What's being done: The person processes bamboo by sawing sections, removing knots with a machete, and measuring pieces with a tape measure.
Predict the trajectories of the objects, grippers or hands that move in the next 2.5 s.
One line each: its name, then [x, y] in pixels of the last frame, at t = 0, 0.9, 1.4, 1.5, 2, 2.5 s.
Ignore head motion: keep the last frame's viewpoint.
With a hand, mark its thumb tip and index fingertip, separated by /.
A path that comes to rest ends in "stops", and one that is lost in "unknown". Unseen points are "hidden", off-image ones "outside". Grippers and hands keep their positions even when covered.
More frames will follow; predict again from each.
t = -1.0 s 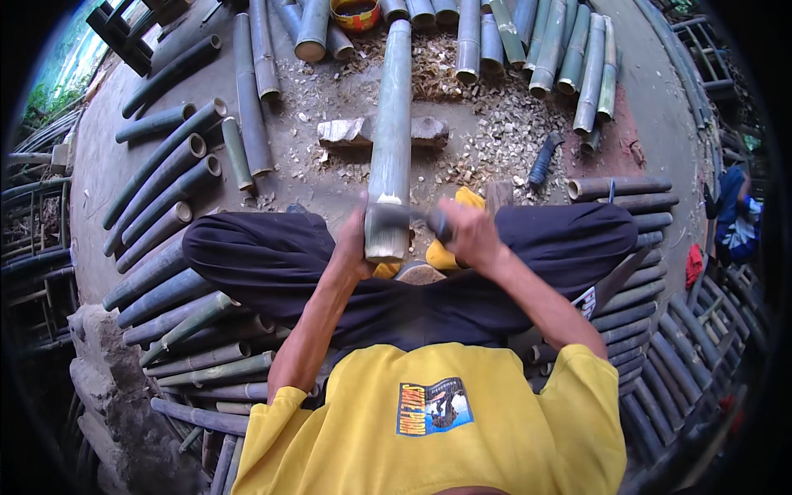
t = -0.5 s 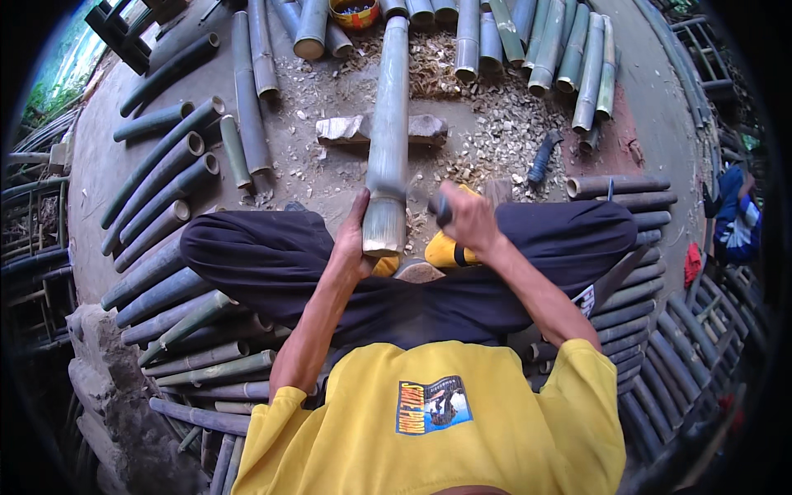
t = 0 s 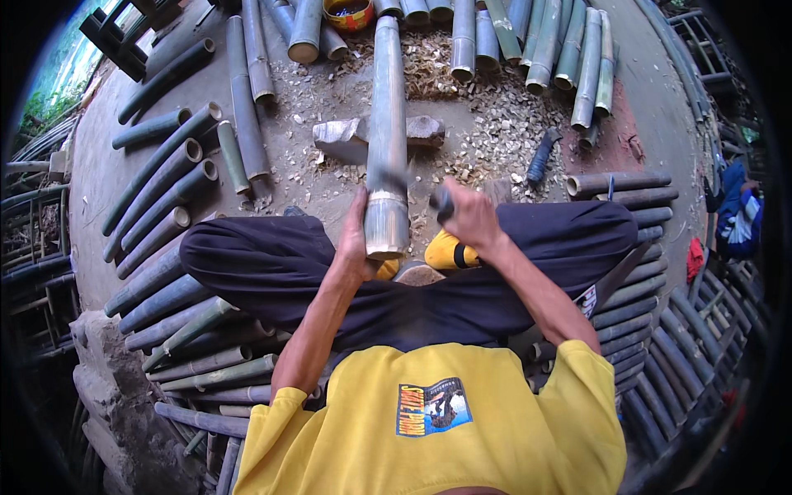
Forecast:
machete with dark handle: [394, 181] [359, 230] [361, 221] [395, 167] [394, 181] [395, 186]
right hand: [444, 208]/[446, 195] [430, 246]/[429, 232] [434, 244]/[431, 224] [445, 208]/[447, 191] [440, 211]/[441, 198] [442, 214]/[443, 201]

